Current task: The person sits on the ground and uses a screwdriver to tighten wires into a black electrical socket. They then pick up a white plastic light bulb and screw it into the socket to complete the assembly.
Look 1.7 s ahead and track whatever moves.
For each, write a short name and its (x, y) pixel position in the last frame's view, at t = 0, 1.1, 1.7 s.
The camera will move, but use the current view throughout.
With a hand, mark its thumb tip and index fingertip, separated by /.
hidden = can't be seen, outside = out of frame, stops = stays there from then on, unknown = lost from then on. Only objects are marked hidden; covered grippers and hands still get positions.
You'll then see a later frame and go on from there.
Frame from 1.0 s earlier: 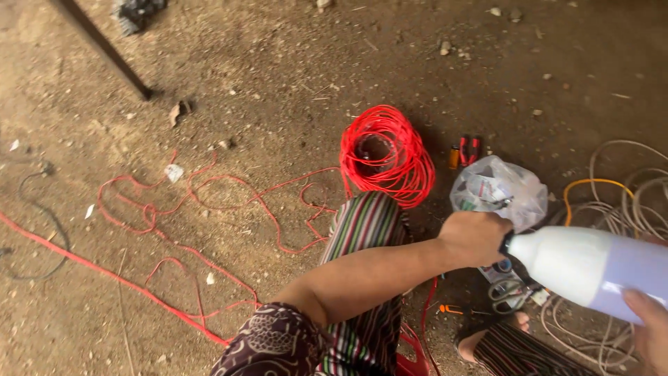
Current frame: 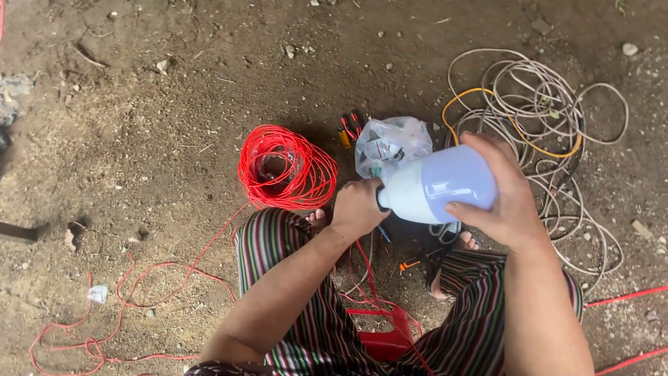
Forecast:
white plastic light bulb: (440, 186) (445, 181) (498, 163)
black electrical socket: (379, 198) (380, 194) (403, 172)
left hand: (386, 201)/(381, 191) (384, 194)/(381, 184) (385, 203)/(395, 200)
right hand: (448, 208)/(468, 138) (453, 193)/(479, 132) (546, 167)/(547, 118)

